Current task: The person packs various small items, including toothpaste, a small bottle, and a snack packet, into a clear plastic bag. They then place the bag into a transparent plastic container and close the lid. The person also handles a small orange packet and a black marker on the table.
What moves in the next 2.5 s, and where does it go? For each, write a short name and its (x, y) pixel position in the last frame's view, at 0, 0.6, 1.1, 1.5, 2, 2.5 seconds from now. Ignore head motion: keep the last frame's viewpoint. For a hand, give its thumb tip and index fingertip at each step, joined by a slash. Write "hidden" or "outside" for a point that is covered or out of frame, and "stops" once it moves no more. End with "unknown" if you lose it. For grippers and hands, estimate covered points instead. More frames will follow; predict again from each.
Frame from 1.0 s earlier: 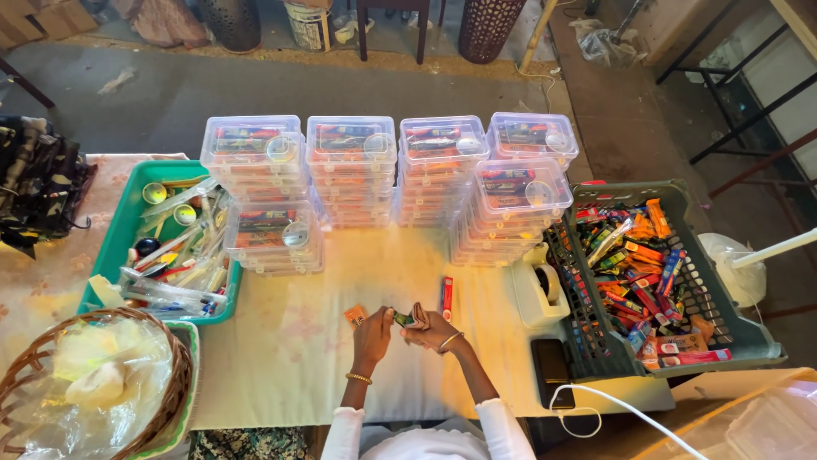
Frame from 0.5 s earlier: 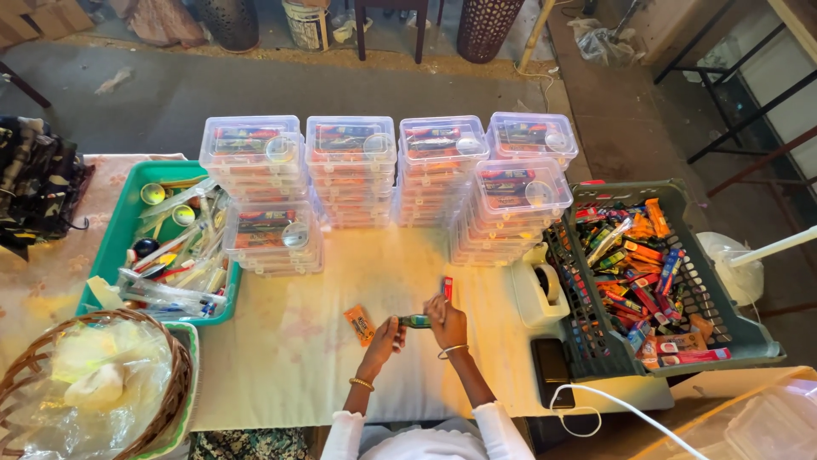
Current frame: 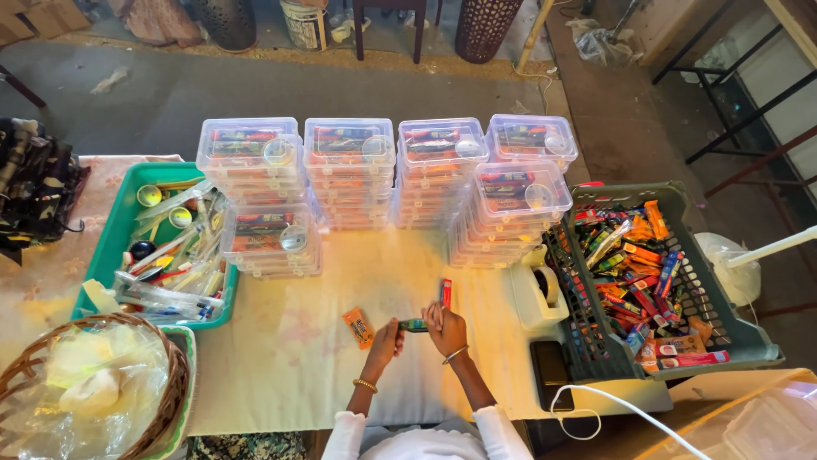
small dark green bottle: (414, 325) (391, 309) (436, 331) (435, 330) (420, 330) (421, 334)
left hand: (397, 318)/(402, 337) (396, 312)/(393, 304) (440, 342)/(436, 326) (430, 333)/(432, 338) (411, 321)/(412, 335) (411, 336)/(414, 324)
right hand: (427, 313)/(436, 318) (427, 303)/(425, 316) (452, 295)/(441, 303) (471, 291)/(458, 308) (433, 303)/(434, 316) (432, 313)/(431, 336)

